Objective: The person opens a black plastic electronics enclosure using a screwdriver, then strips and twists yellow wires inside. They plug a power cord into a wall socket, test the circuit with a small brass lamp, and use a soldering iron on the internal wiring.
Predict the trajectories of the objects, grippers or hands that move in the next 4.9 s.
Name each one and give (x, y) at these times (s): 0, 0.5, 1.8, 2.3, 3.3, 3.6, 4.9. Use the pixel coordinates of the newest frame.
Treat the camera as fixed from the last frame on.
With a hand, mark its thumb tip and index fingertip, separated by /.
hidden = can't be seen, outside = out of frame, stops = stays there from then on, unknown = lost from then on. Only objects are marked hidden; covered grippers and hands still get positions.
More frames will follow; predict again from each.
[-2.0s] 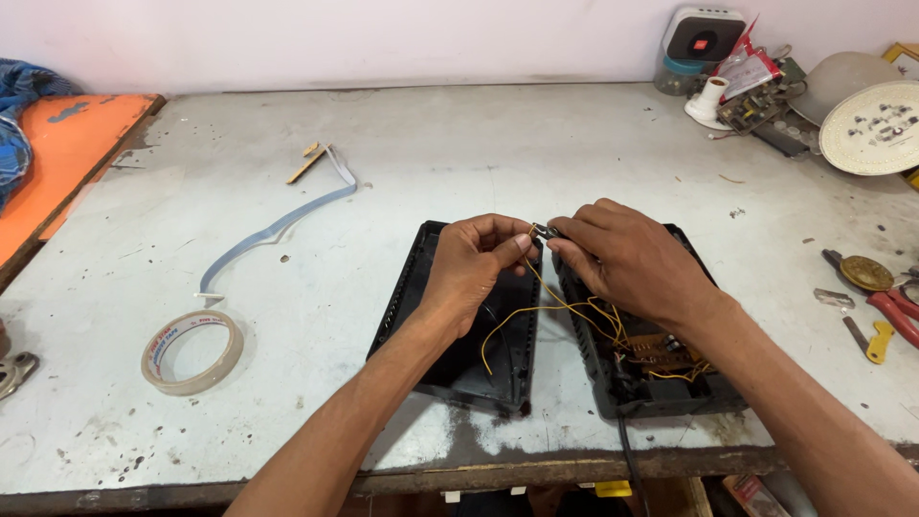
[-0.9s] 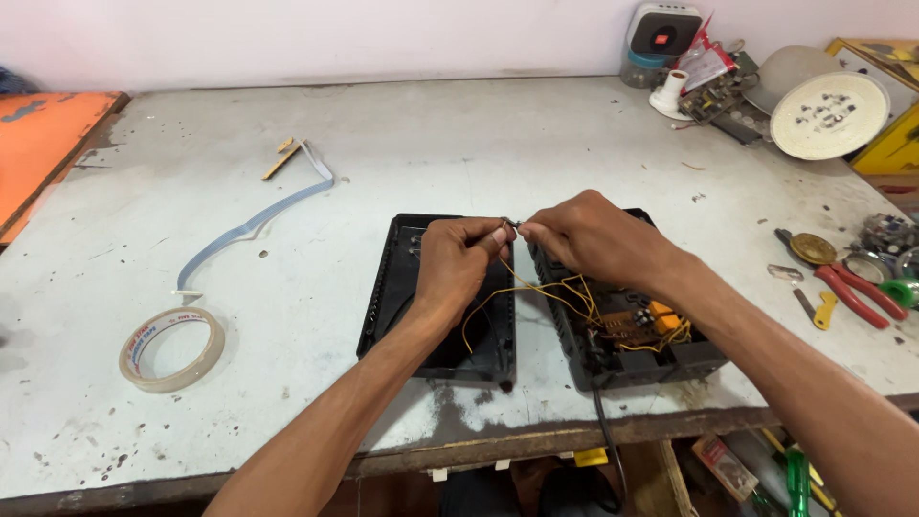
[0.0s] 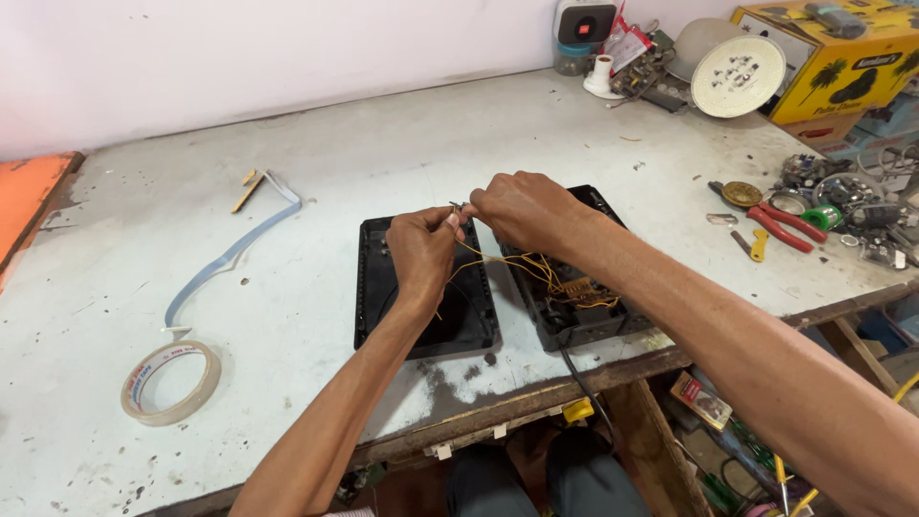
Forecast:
black wire stripper: (464, 208) (468, 209) (489, 205) (479, 211) (536, 141) (554, 119) (543, 175)
yellow wire: (480, 254) (481, 259) (486, 268) (485, 270) (500, 285) (503, 282) (502, 231)
yellow wire: (468, 266) (468, 266) (468, 266) (468, 266) (468, 266) (468, 266) (440, 270)
left hand: (455, 211)/(465, 216) (460, 215)/(469, 222) (465, 222)/(474, 208) (465, 222)/(473, 209) (470, 230)/(484, 228) (484, 227)/(496, 226) (435, 322)/(446, 308)
right hand: (473, 209)/(494, 212) (481, 207)/(499, 202) (500, 213)/(500, 199) (485, 220)/(499, 209) (511, 186)/(517, 185) (569, 126)/(573, 130) (553, 183)/(546, 173)

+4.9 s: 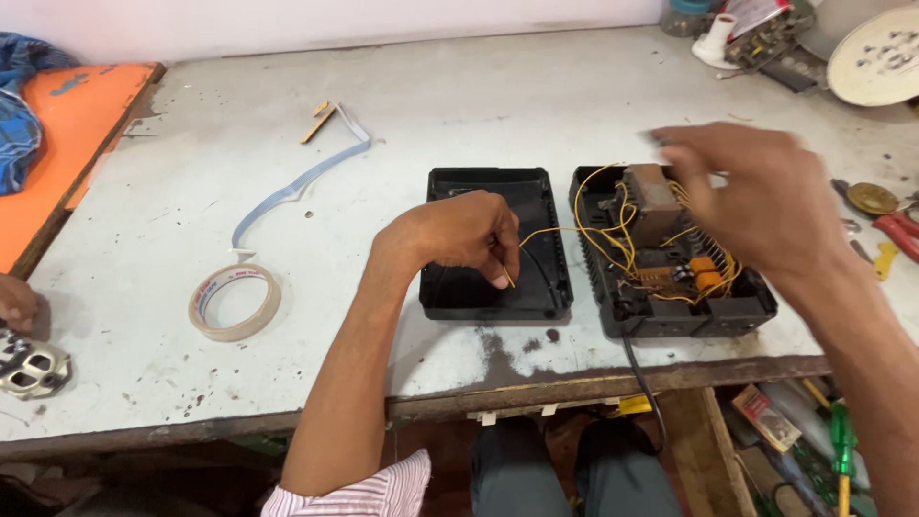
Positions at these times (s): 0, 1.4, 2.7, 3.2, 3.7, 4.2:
black wire stripper: (656, 138) (582, 181) (556, 175) (549, 181) (728, 73) (723, 173)
yellow wire: (540, 233) (583, 159) (571, 219) (578, 247) (615, 234) (613, 212)
left hand: (500, 287)/(514, 274) (550, 178)/(561, 172) (540, 175)/(552, 183) (540, 186)/(548, 187) (564, 197)/(574, 199) (562, 193)/(576, 197)
right hand: (668, 149)/(660, 137) (577, 205)/(583, 154) (559, 189)/(578, 187) (576, 176)/(588, 177) (733, 85)/(741, 99) (727, 174)/(725, 171)

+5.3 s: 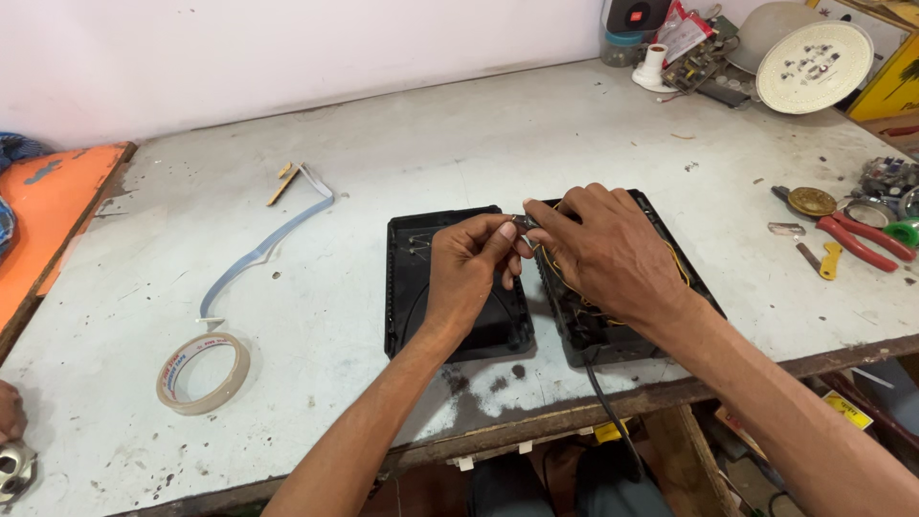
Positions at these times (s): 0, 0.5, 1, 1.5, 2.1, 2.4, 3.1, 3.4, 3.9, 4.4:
black wire stripper: (526, 223) (525, 223) (525, 226) (497, 222) (557, 129) (676, 111) (679, 216) stops
small round brass-colored tin: (811, 201) (811, 201) (811, 201) (811, 201) (811, 201) (811, 201) (811, 201) (809, 196) (624, 140) (526, 171)
yellow wire: (536, 247) (534, 248) (535, 249) (508, 265) (520, 253) (536, 251) (527, 247) (525, 246) (510, 243) (503, 256)
left hand: (511, 228)/(528, 233) (510, 228)/(528, 230) (510, 230)/(527, 235) (487, 228)/(502, 229) (495, 233)/(508, 238) (505, 237)/(517, 237) (500, 228)/(506, 221) (500, 231)/(506, 228) (489, 231)/(494, 223) (487, 223)/(489, 226)
right hand: (535, 242)/(532, 205) (534, 241)/(530, 204) (537, 240)/(536, 210) (529, 223)/(524, 220) (577, 134)/(586, 146) (675, 130)/(668, 134) (702, 203)/(712, 175) (788, 214)/(820, 173) (615, 187)/(623, 137) (524, 246)/(515, 166)

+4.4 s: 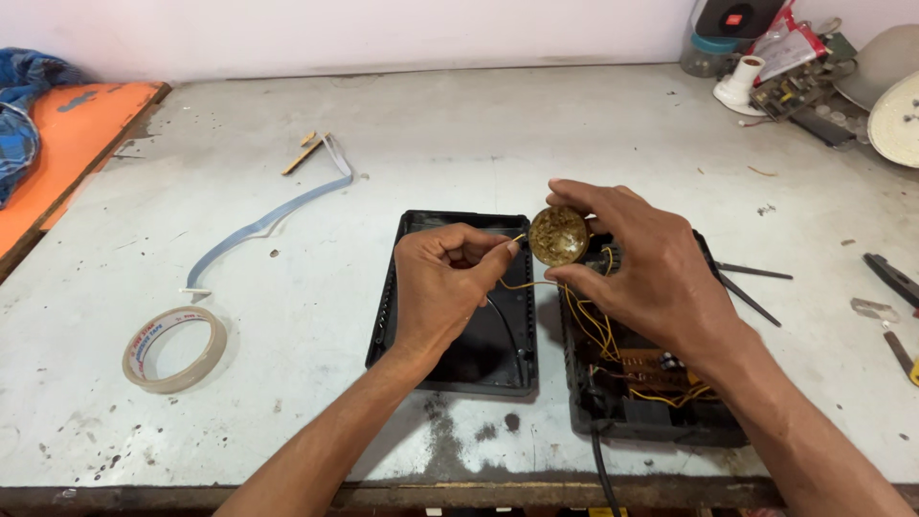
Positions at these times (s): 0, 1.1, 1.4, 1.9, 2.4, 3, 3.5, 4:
small round brass-colored tin: (559, 236) (545, 249) (556, 238) (701, 161) (674, 188) (639, 215) (626, 223) (630, 217)
yellow wire: (563, 257) (563, 257) (563, 257) (563, 257) (558, 269) stops
yellow wire: (523, 286) (522, 295) (522, 295) (544, 284) stops
left hand: (510, 246)/(511, 249) (513, 256)/(512, 261) (512, 254)/(511, 258) (528, 242)/(531, 183) (596, 236)/(593, 233) (575, 234)/(564, 247) (565, 227)/(559, 240) (563, 232)/(556, 245)
right hand: (549, 283)/(554, 185) (553, 299)/(530, 197) (561, 278)/(550, 181) (662, 191)/(739, 72) (640, 231)/(683, 103) (614, 259)/(645, 125) (606, 267)/(631, 134) (610, 262)/(638, 131)

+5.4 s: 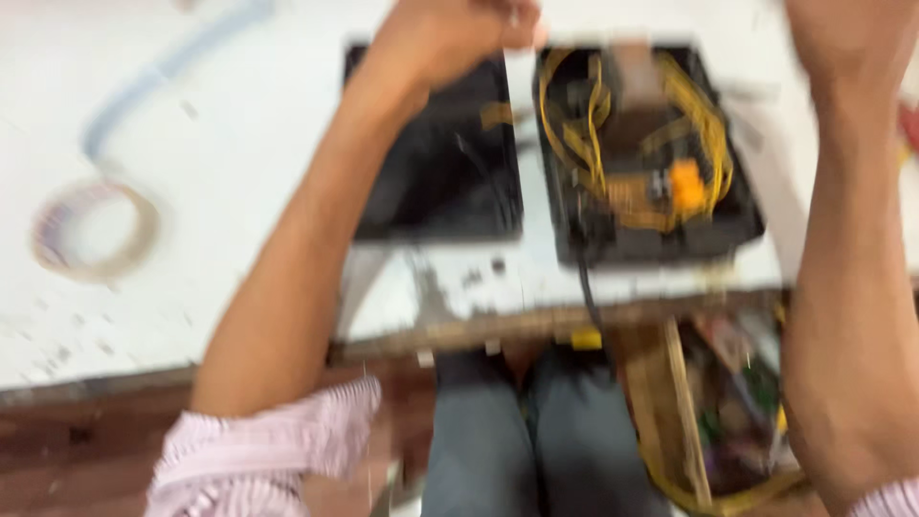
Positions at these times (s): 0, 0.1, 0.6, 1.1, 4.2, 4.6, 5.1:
black plastic enclosure lid: (431, 144) (431, 144) (410, 104) (394, 133) (405, 106) (405, 106) (412, 93)
black enclosure base with transformer and circuit board: (643, 151) (643, 151) (660, 119) (618, 147) (598, 168) stops
left hand: (525, 14)/(523, 10) outside (357, 23)/outside (383, 35)/(372, 1) unknown
right hand: (753, 6)/outside outside outside (702, 12)/(706, 2) (559, 383)/(546, 379) (593, 268)/(582, 258) outside

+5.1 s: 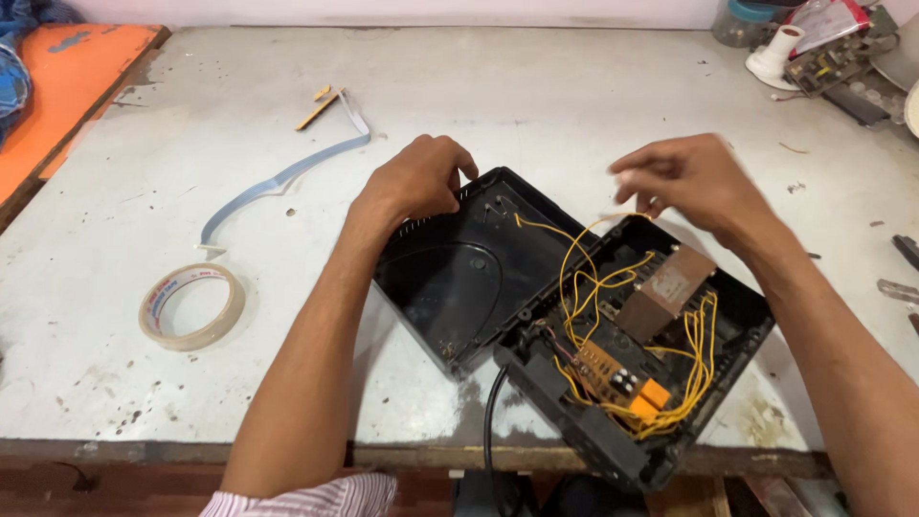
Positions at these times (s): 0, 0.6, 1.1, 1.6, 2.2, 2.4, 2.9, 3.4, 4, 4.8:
black plastic enclosure lid: (478, 267) (483, 253) (490, 249) stops
yellow wire: (572, 247) (572, 247) (572, 247) (572, 247) (543, 289) (532, 263) (510, 262) (496, 263) (502, 275) (510, 272)
yellow wire: (557, 231) (557, 231) (557, 231) (557, 222) (592, 279) (595, 253) (580, 245) (593, 244) (606, 246) (604, 238)
left hand: (447, 208)/(470, 178) (452, 185)/(466, 165) (473, 202)/(487, 184) (540, 169)/(556, 151) (607, 266)/(599, 251) (554, 242)/(545, 231) (509, 232)/(506, 227) (492, 234)/(486, 236) (497, 243)/(498, 247) (506, 237)/(507, 237)
right hand: (630, 177)/(620, 170) (606, 228)/(586, 213) (603, 235)/(587, 223) (586, 253)/(565, 248) (595, 255)/(587, 247) (594, 249)/(580, 231) (583, 234)/(578, 237) (586, 259)/(575, 253) (591, 241)/(581, 235) (588, 230)/(570, 199)

